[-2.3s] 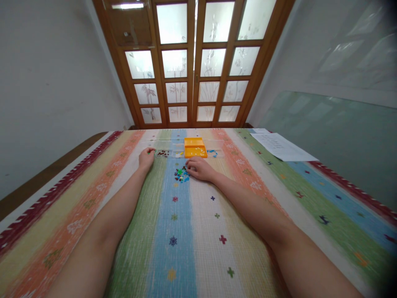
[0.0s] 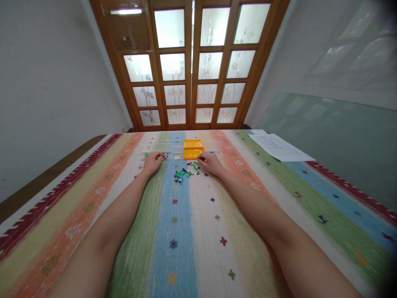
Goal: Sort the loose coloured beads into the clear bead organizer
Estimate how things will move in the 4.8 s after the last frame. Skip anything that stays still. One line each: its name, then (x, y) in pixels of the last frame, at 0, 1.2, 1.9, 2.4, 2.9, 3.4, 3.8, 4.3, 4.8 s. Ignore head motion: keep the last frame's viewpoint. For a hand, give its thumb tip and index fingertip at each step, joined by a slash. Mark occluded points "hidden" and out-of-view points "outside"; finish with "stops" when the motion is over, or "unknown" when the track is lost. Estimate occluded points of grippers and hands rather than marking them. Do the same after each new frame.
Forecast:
small blue bead: hidden (180, 171) (202, 151) (199, 154) hidden hidden hidden hidden hidden
left hand: (162, 157)/(165, 157) (173, 163)/(176, 164) (176, 166)/(178, 166) (180, 170)/(180, 172) (183, 176)/(185, 178) (183, 178)/(185, 178) (180, 168)/(182, 168) (173, 158)/(174, 156) (174, 160)/(178, 158)
right hand: (199, 160)/(198, 161) (181, 175)/(180, 176) (202, 153)/(201, 151) (201, 155)/(198, 153) (199, 156)/(196, 154) (198, 156)/(196, 155) (198, 157)/(195, 155) (197, 157)/(194, 157) (195, 159)/(192, 160)

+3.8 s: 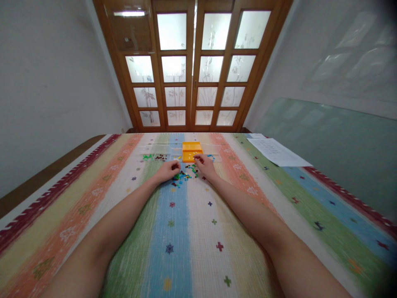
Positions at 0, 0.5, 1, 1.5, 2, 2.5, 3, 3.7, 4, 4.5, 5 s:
left hand: (178, 170)/(180, 170) (171, 161)/(172, 159) (173, 163)/(176, 160) (173, 165)/(177, 164) (175, 172)/(177, 172) (174, 178)/(178, 178) (175, 179)/(177, 178) (177, 170)/(177, 170) (174, 162)/(174, 162) (172, 160)/(173, 154) (171, 161)/(173, 159)
right hand: (196, 160)/(194, 158) (196, 160)/(193, 160) (194, 162)/(191, 163) (182, 180)/(180, 180) (181, 178)/(180, 178) (184, 174)/(184, 175) (184, 174)/(184, 175) (185, 174)/(183, 175) (185, 174)/(184, 175) (185, 174)/(184, 175) (180, 181)/(175, 180)

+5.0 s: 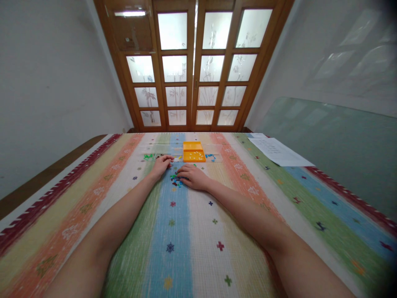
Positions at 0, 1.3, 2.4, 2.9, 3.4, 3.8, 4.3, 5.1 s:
small green bead: hidden (178, 169) (171, 159) (148, 153) hidden hidden hidden hidden
small green bead: hidden hidden hidden hidden hidden hidden (175, 166) (156, 154)
left hand: (171, 161)/(174, 159) (178, 171)/(181, 171) (172, 160)/(172, 161) (148, 153)/(148, 153) (163, 159)/(166, 159) (167, 162)/(170, 162) (175, 166)/(175, 169) (157, 153)/(158, 154)
right hand: (181, 181)/(176, 180) (188, 168)/(184, 169) (187, 169)/(185, 170) (187, 170)/(185, 171) (184, 174)/(180, 174) (180, 180)/(173, 179) (183, 174)/(175, 170) (182, 179)/(177, 177)

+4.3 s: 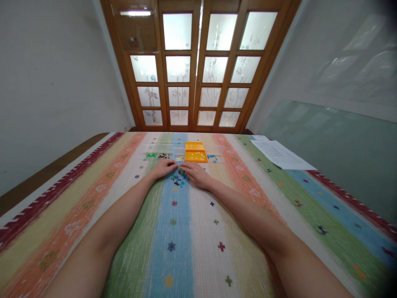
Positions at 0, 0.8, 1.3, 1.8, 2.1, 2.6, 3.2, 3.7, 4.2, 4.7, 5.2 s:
small green bead: (177, 166) (159, 153) (149, 153) hidden hidden hidden hidden hidden hidden hidden hidden
left hand: (177, 166)/(177, 168) (159, 153)/(160, 153) (149, 154)/(149, 152) (150, 154)/(149, 153) (151, 154)/(150, 154) (151, 155)/(150, 154) (151, 156)/(151, 154) (151, 156)/(151, 155) (151, 157)/(151, 155) (152, 156)/(152, 155) (163, 157)/(165, 157)
right hand: (185, 174)/(178, 169) (184, 178)/(179, 177) (183, 182)/(178, 179) (179, 184)/(171, 181) (180, 182)/(172, 181) (178, 185)/(170, 184) (179, 183)/(171, 183) (177, 187)/(171, 183) (176, 189)/(170, 187) (179, 180)/(171, 177) (201, 156)/(197, 154)

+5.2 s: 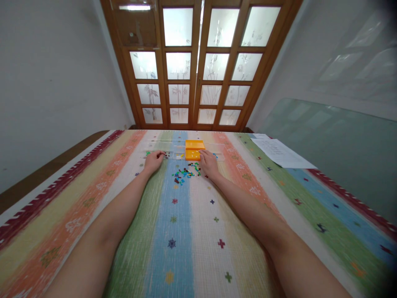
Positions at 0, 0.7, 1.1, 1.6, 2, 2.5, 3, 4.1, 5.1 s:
small green bead: (173, 175) (172, 173) (173, 169) (152, 151) hidden hidden hidden hidden hidden
left hand: (163, 156)/(165, 156) (171, 176)/(173, 173) (174, 172)/(173, 171) (154, 150)/(153, 150) (154, 152)/(154, 148) (163, 156)/(165, 156) (174, 165)/(177, 165) (178, 169)/(179, 170) (163, 152)/(162, 150)
right hand: (201, 155)/(197, 152) (198, 159)/(195, 155) (197, 159)/(195, 155) (195, 161)/(192, 157) (185, 179)/(184, 178) (184, 180)/(183, 180) (187, 172)/(185, 173) (202, 159)/(201, 161) (199, 161)/(198, 163)

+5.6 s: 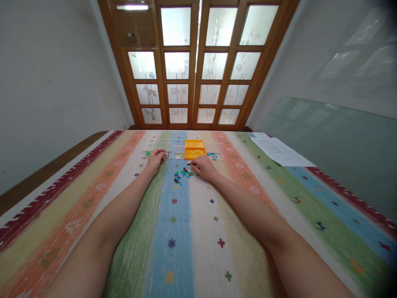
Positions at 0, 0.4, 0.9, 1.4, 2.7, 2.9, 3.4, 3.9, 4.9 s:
left hand: (164, 154)/(165, 151) (174, 161)/(176, 161) (177, 164)/(179, 165) (178, 165)/(180, 166) (187, 171)/(192, 172) (186, 170)/(191, 171) (180, 162)/(184, 159) (183, 168)/(187, 161) (187, 170)/(191, 168)
right hand: (192, 166)/(191, 167) (200, 160)/(196, 160) (193, 166)/(191, 165) (192, 167)/(191, 167) (193, 165)/(193, 166) (193, 164)/(193, 166) (193, 165)/(193, 166) (198, 160)/(196, 161) (196, 163)/(193, 163)

